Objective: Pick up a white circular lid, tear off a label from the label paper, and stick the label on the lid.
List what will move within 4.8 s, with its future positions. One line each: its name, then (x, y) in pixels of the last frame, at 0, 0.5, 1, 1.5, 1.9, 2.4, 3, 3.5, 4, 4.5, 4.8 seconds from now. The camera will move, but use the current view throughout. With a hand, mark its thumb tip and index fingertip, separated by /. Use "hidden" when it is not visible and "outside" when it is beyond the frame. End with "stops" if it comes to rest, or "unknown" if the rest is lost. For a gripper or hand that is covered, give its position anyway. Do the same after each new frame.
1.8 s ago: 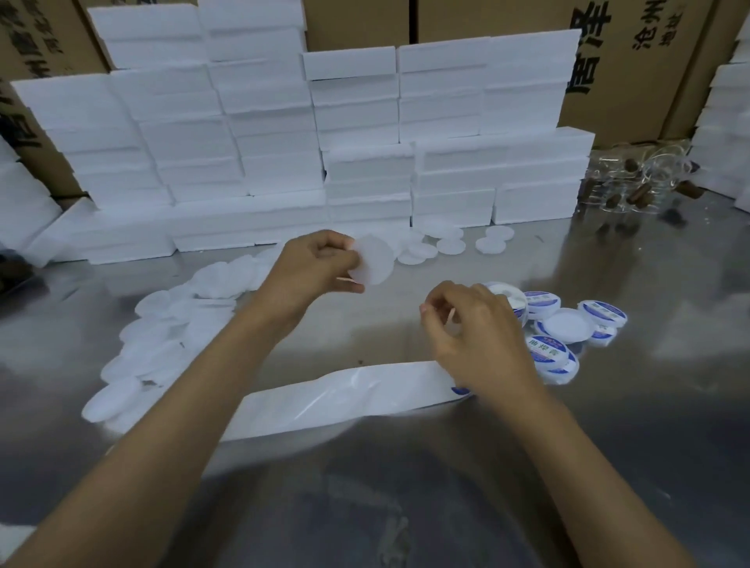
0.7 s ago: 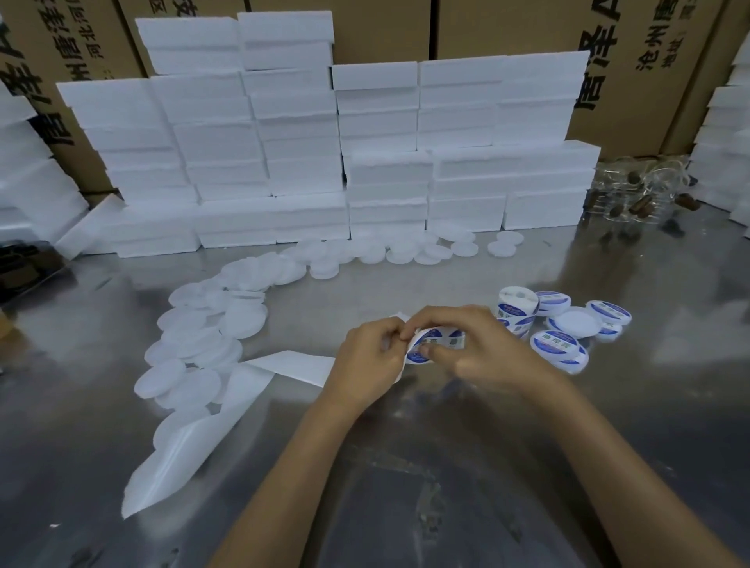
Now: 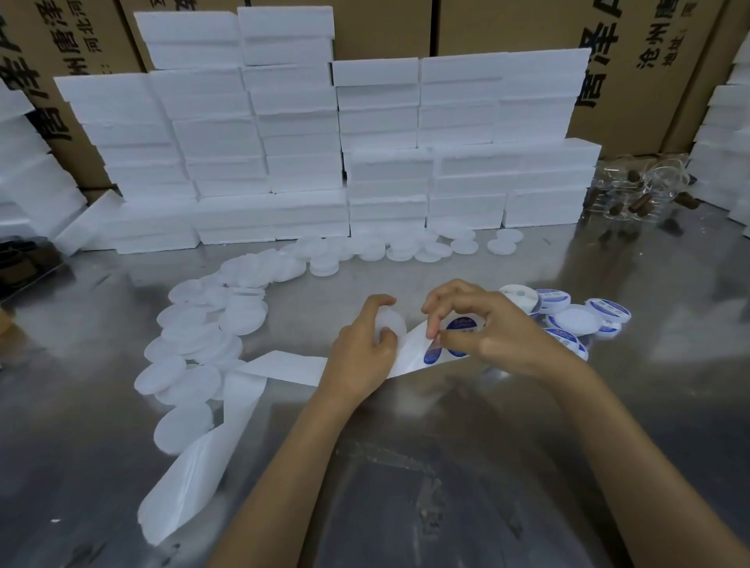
white circular lid: (390, 324) (391, 308) (417, 307) (420, 309) (420, 300) (427, 318) (414, 319) (414, 313) (459, 279) (500, 286) (500, 286)
label paper strip: (299, 369) (396, 369) stops
round blue and white label: (435, 347) (440, 300) (424, 303) (424, 304) (420, 298) (428, 318) (415, 319) (414, 313) (459, 279) (500, 285) (500, 285)
round blue and white label: (462, 336) (480, 362) stops
left hand: (384, 327)/(396, 300) (383, 311)/(391, 281) (405, 299)/(418, 276) (418, 310)/(419, 280) (406, 288)/(417, 275) (427, 329)/(419, 282) (403, 290)/(412, 297) (408, 305)/(406, 287) (419, 312)/(412, 274) (393, 328)/(414, 315) (370, 321)/(391, 307)
right hand: (435, 343)/(430, 339) (448, 300)/(452, 282) (426, 299)/(436, 284) (419, 305)/(432, 289) (404, 308)/(454, 316) (446, 291)/(464, 316) (413, 304)/(461, 330) (408, 320)/(452, 330) (480, 269)/(495, 304) (580, 289)/(586, 330) (473, 280)/(486, 303)

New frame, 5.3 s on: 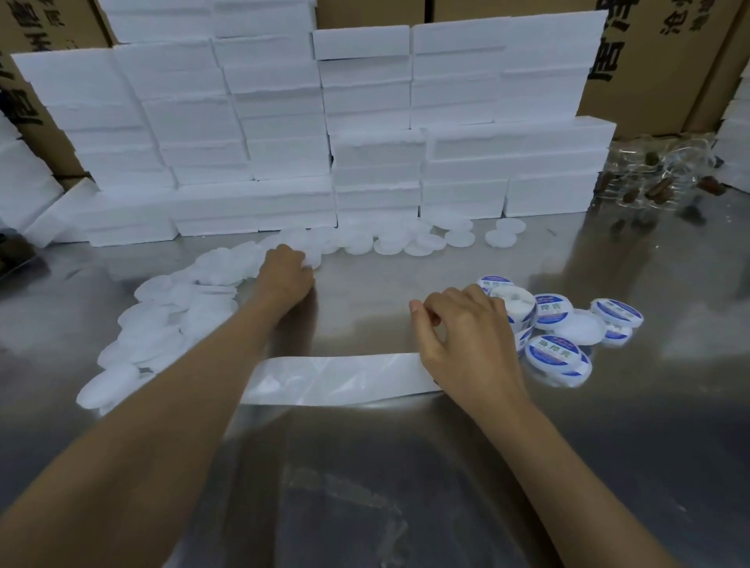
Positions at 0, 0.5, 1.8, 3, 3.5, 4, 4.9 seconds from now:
white circular lid: (308, 259) (310, 260) (391, 337) (356, 326) (354, 327) (385, 314) (384, 304)
label paper strip: (340, 381) (340, 381) (244, 426) (198, 419) (309, 408) (246, 412) (246, 412)
round blue and white label: (451, 389) (451, 389) (447, 378) (406, 367) (418, 327) (389, 313) (376, 309)
round blue and white label: hidden hidden (481, 351) (454, 342) (478, 372) stops
left hand: (304, 267)/(298, 260) (319, 273)/(305, 271) (419, 354)/(419, 309) (389, 353)/(386, 301) (384, 348)/(379, 301) (348, 269)/(404, 281) (348, 270)/(395, 276)
right hand: (423, 305)/(433, 330) (429, 299)/(437, 330) (460, 363)/(456, 367) (410, 357)/(409, 351) (438, 319)/(445, 301) (403, 306)/(415, 285) (392, 303)/(421, 243)

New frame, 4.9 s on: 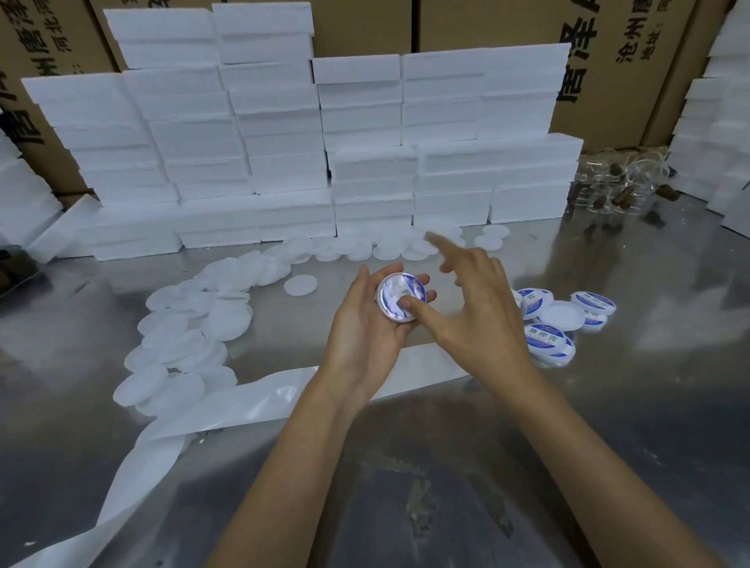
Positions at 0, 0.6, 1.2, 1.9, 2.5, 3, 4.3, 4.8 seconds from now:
white circular lid: (401, 296) (425, 299) (408, 310) (409, 306) (551, 281) hidden (522, 304) (522, 304)
white circular lid: (300, 285) (300, 285) (300, 285) (300, 285) (300, 285) (300, 285) (394, 290) (389, 314)
round blue and white label: (401, 296) (425, 299) (409, 308) (409, 306) (551, 280) hidden (522, 304) (522, 304)
round blue and white label: (483, 349) (483, 349) (483, 349) (483, 349) (483, 349) (483, 349) hidden (459, 349)
left hand: (365, 270)/(404, 274) (424, 301)/(424, 274) (401, 283)/(407, 283) (394, 286)/(402, 280) (381, 310)/(395, 281) (314, 315)/(323, 301) (391, 285)/(394, 272) (381, 306)/(402, 301)
right hand: (405, 297)/(428, 245) (442, 274)/(452, 310) (399, 312)/(443, 323) (406, 305)/(442, 325) (565, 280)/(564, 306) (506, 263)/(512, 288) (430, 315)/(420, 271) (452, 353)/(432, 343)

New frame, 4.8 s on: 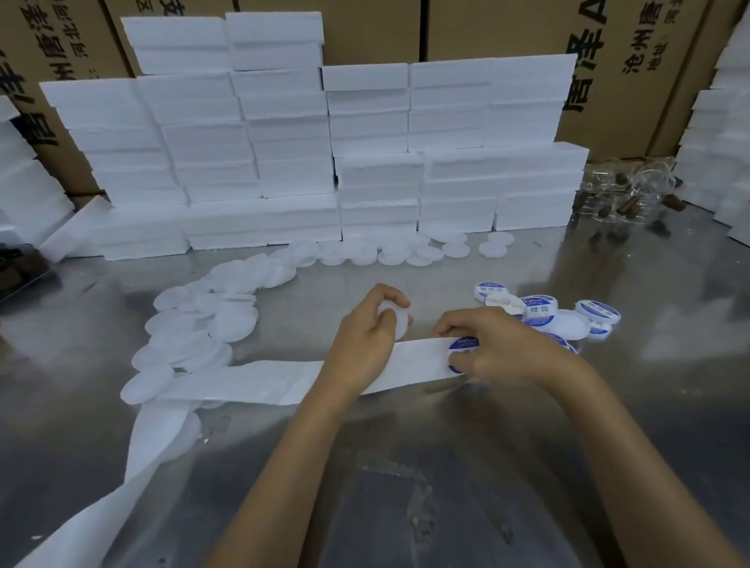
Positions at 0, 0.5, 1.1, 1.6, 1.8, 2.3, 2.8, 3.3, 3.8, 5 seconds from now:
white circular lid: (394, 319) (383, 331) hidden hidden hidden hidden hidden hidden hidden (400, 314)
label paper strip: (293, 382) (264, 389) (329, 392) (327, 391) (326, 392) (333, 393) (329, 392) (327, 392) (328, 394) (266, 435)
round blue and white label: (463, 355) (436, 361) (414, 349) (412, 349) (414, 352) (419, 353) (421, 355) (420, 357) (416, 346) (415, 306)
round blue and white label: hidden hidden (444, 337) (443, 337) (443, 339) (447, 336) (457, 343) (453, 344) (450, 341) (474, 379)
left hand: (386, 310)/(407, 306) (419, 332)/(409, 337) (397, 328)/(402, 347) (398, 329)/(411, 340) (399, 338)/(411, 346) (406, 329)/(421, 336) (399, 330)/(410, 347) (403, 347)/(409, 354) (402, 328)/(400, 350) (379, 280)/(415, 288)
right hand: (455, 358)/(436, 349) (437, 363)/(416, 333) (425, 349)/(409, 328) (417, 348)/(394, 331) (417, 350)/(394, 341) (414, 340)/(404, 337) (420, 340)/(416, 330) (414, 354)/(393, 345) (409, 339)/(396, 334) (412, 305)/(420, 285)

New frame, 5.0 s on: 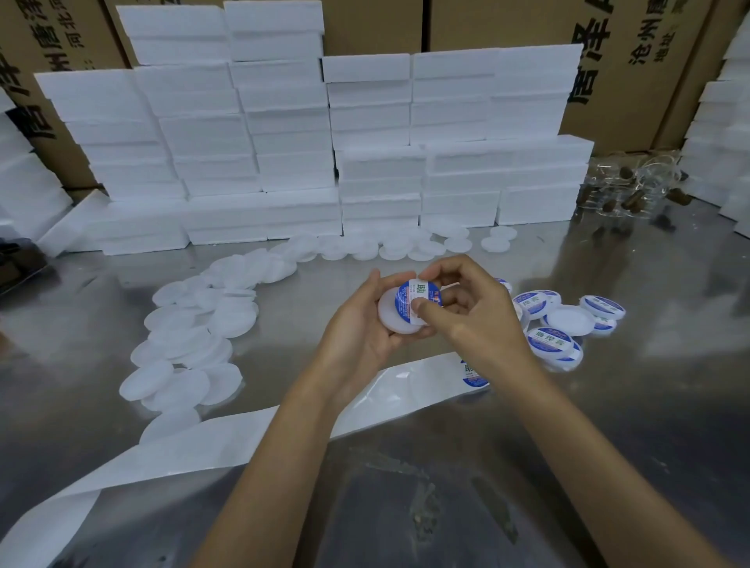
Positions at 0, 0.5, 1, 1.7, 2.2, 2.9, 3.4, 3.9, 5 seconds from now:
white circular lid: (402, 309) (410, 311) (403, 307) (421, 299) (417, 300) (411, 310) (519, 260) hidden (520, 303)
white circular lid: (233, 319) (233, 319) (233, 319) (233, 319) (233, 319) (233, 319) (233, 319) (233, 319) (233, 303)
round blue and white label: (417, 301) (411, 308) (403, 307) (421, 299) (417, 299) (410, 311) (519, 260) hidden (520, 302)
left hand: (380, 275)/(418, 283) (377, 267)/(425, 280) (372, 266)/(415, 273) (396, 269)/(429, 268) (415, 299)/(401, 282) (412, 293)/(410, 281) (375, 290)/(392, 287) (373, 304)/(392, 306) (251, 304)/(210, 271)
right hand: (415, 301)/(422, 280) (406, 310)/(413, 289) (400, 310)/(429, 241) (422, 285)/(438, 326) (409, 303)/(437, 322) (423, 289)/(433, 325) (531, 257)/(538, 290) (532, 273)/(551, 311) (423, 303)/(433, 325)

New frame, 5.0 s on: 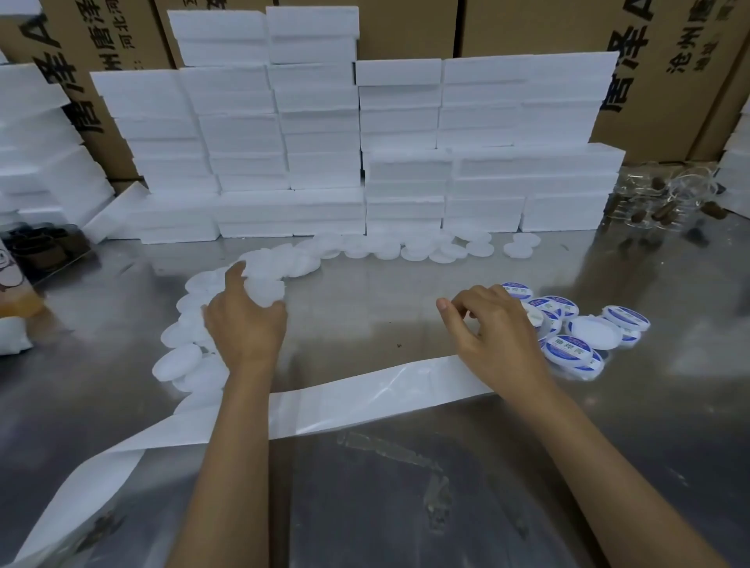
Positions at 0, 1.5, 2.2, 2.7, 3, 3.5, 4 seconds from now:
white circular lid: (264, 293) (418, 308) (431, 335) (422, 333) (411, 342) (423, 299) (432, 298)
label paper strip: (299, 412) (282, 404) (256, 423) (247, 434) (259, 428) (274, 424) (274, 424)
round blue and white label: hidden (459, 363) (451, 338) (456, 339) (474, 305) (452, 291) (437, 295)
left hand: (278, 295)/(242, 262) (408, 306)/(435, 306) (441, 334)/(442, 346) (427, 335)/(427, 345) (426, 350)/(426, 350) (420, 310)/(427, 270) (417, 308)/(435, 271)
right hand: (444, 303)/(453, 325) (462, 362)/(455, 363) (448, 336)/(438, 314) (454, 337)/(453, 328) (483, 308)/(483, 293) (454, 298)/(458, 274) (443, 304)/(443, 279)

